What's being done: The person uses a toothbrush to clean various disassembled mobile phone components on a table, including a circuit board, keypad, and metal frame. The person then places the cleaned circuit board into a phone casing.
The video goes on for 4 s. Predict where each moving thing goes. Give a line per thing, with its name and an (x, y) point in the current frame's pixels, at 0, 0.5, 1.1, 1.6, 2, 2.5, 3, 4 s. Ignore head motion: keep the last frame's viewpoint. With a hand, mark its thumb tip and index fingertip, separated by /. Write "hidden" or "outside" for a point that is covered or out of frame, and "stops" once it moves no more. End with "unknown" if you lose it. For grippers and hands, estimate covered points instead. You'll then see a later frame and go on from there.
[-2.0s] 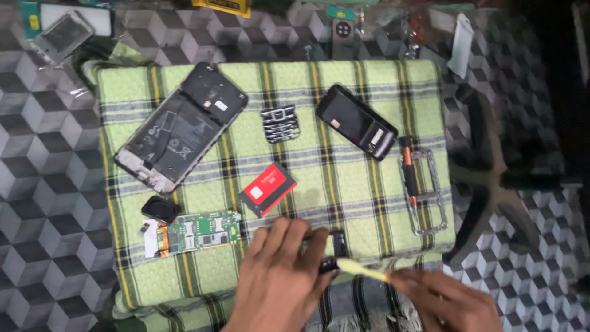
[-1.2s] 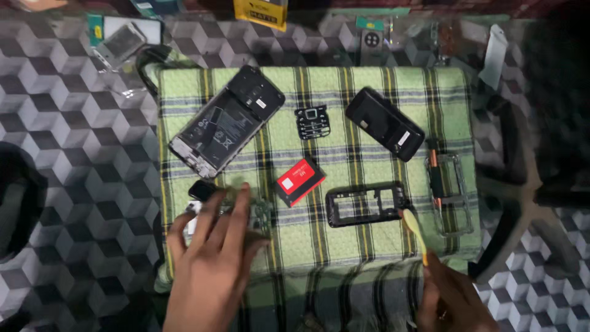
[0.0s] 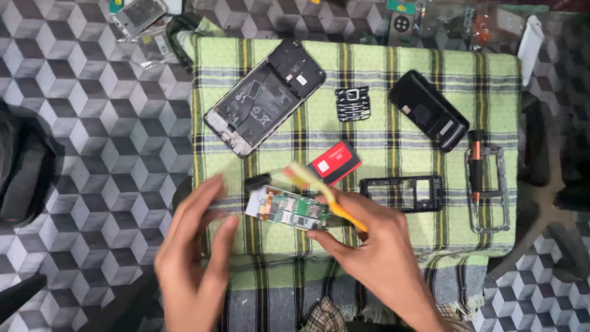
yellow toothbrush: (332, 203) (339, 216) (358, 193) (364, 208) (360, 210) (372, 249) (412, 254) (389, 268)
green circuit board with attached screen: (289, 209) (297, 215) (298, 219) (319, 233) (321, 235) (307, 250) (316, 253) (348, 268)
left hand: (229, 228)/(218, 194) (246, 197)/(257, 173) (254, 233)/(237, 189) (332, 281)/(261, 212) (353, 273)/(274, 219) (324, 274)/(279, 213) (314, 259)/(304, 224) (350, 284)/(351, 242)
right hand: (311, 237)/(320, 194) (320, 243)/(335, 196) (337, 251)/(328, 208) (360, 255)/(333, 218) (362, 257)/(334, 223) (329, 279)/(339, 222) (374, 278)/(386, 232) (401, 289)/(401, 272)

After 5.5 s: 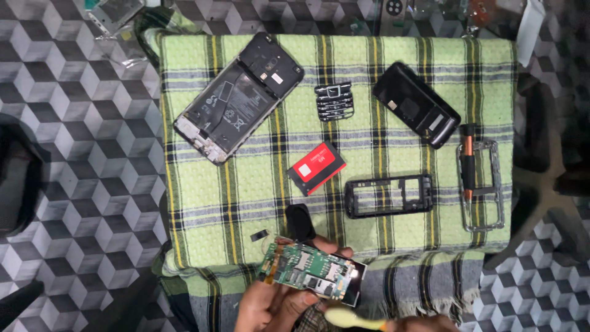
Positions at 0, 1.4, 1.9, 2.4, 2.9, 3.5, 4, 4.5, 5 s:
yellow toothbrush: (383, 325) (394, 272) (382, 293) (369, 297) (368, 298) (385, 271) (376, 280) (369, 286) (393, 290)
green circuit board with attached screen: (313, 270) (317, 249) (311, 251) (310, 249) (310, 251) (321, 257) (337, 265) (338, 268) (322, 259)
left hand: (310, 288)/(307, 239) (289, 277)/(305, 238) (292, 258)/(301, 240) (297, 260)/(305, 263) (292, 260)/(302, 266) (305, 273)/(308, 250) (322, 274)/(327, 257) (324, 274)/(329, 266) (302, 274)/(310, 256)
right hand: (390, 305)/(399, 298) (368, 278)/(363, 250) (400, 281)/(403, 271) (386, 311)/(386, 294) (385, 303)/(376, 284) (391, 288)/(389, 268) (379, 281)/(377, 267) (379, 291)/(372, 279) (397, 290)/(397, 296)

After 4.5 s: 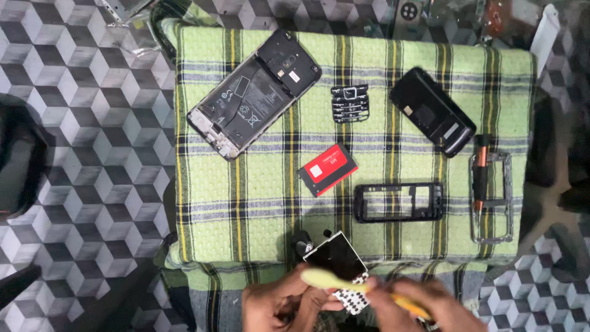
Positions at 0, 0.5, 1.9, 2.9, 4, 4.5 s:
yellow toothbrush: (371, 290) (393, 295) (414, 256) (392, 316) (395, 264) (344, 261)
green circuit board with attached screen: (343, 270) (327, 260) (350, 292) (319, 263) (317, 255) (323, 249)
left hand: (328, 275)/(334, 267) (306, 273)/(315, 256) (329, 299)/(339, 280) (302, 278)/(310, 275) (322, 271)/(325, 207) (328, 268)/(331, 209)
right hand: (381, 296)/(374, 283) (397, 296)/(396, 302) (432, 262)/(412, 260) (412, 322)/(407, 313) (368, 290)/(395, 245) (361, 286)/(348, 269)

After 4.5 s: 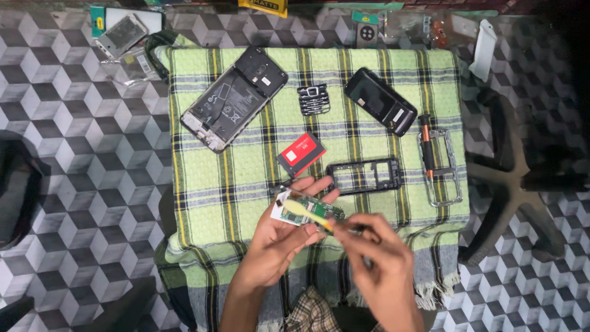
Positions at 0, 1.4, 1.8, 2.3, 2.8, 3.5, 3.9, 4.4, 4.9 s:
yellow toothbrush: (328, 224) (374, 257) (374, 254) (419, 255) (389, 230) (372, 256) (385, 235) (380, 236) (380, 239)
green circuit board with attached screen: (308, 212) (322, 216) (323, 208) (347, 210) (344, 212) (329, 219) (329, 219) (333, 229) (332, 227)
left hand: (314, 227)/(311, 178) (318, 238)/(316, 187) (298, 229)/(308, 186) (333, 249)/(314, 199) (318, 238)/(326, 212) (302, 224)/(318, 219) (301, 232)/(315, 225) (301, 234)/(311, 236) (303, 237)/(312, 237)
right hand: (347, 246)/(332, 227) (357, 230)/(363, 218) (359, 218)/(365, 206) (357, 237)/(364, 227) (385, 251)/(390, 219) (384, 250)/(368, 244) (394, 253)/(382, 245) (399, 224)/(391, 221) (402, 239)/(391, 233)

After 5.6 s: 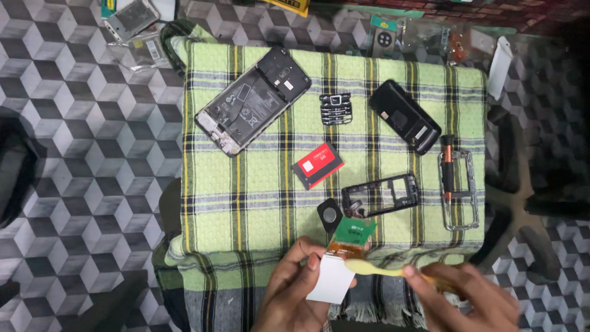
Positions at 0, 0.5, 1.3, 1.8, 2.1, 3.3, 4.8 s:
yellow toothbrush: (407, 273) (395, 269) (459, 243) (465, 245) (456, 241) (414, 270) (381, 283)
green circuit board with attached screen: (343, 253) (350, 256) (349, 262) (345, 270) (346, 259) (359, 281) (350, 296)
left hand: (315, 255)/(326, 256) (318, 260)/(328, 259) (342, 290)/(339, 293) (344, 310)/(340, 308) (332, 293)/(329, 289) (349, 301)/(351, 277) (341, 291)/(342, 271)
right hand: (417, 279)/(404, 266) (416, 270)/(403, 260) (391, 262)/(390, 238) (399, 266)/(396, 247) (387, 260)/(387, 241) (379, 277)/(393, 247) (359, 310)/(354, 289)

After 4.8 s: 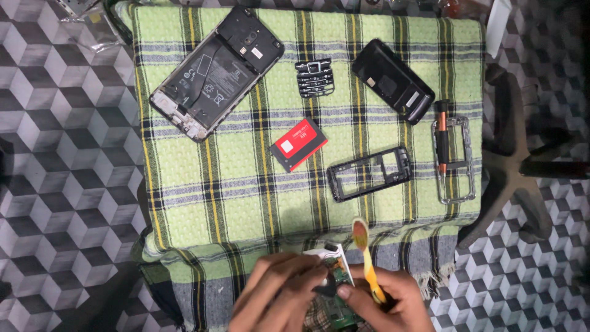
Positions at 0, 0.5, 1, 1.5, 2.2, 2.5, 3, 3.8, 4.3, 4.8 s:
yellow toothbrush: (369, 266) (356, 252) (293, 249) (302, 230) (428, 165) (379, 144) (359, 228) (399, 243) (399, 244) (396, 247)
green circuit board with attached screen: (334, 286) (326, 272) (293, 201) (286, 196) (290, 202) (290, 202) (289, 205) (278, 222) stops
red phone battery: (298, 145) (298, 145) (298, 145) (298, 145) (298, 145) (298, 145) (298, 145) (298, 145) (276, 139) hidden
black phone keypad: (314, 78) (314, 78) (314, 78) (314, 78) (314, 78) (314, 78) (314, 78) (314, 78) (314, 78) (321, 95)
left hand: (322, 284)/(322, 264) (294, 255)/(291, 238) (246, 251)/(238, 193) (246, 227)/(226, 184) (263, 240)/(230, 185) (258, 236)/(227, 184) (269, 229)/(256, 188) (307, 175)/(287, 122) (266, 160)/(260, 127) (303, 109)/(331, 57)
right hand: (346, 294)/(341, 274) (337, 277)/(336, 260) (300, 218)/(293, 200) (299, 217)/(299, 196) (410, 174)/(417, 159) (394, 152)/(388, 139) (365, 253)/(364, 242) (400, 262)/(408, 245) stops

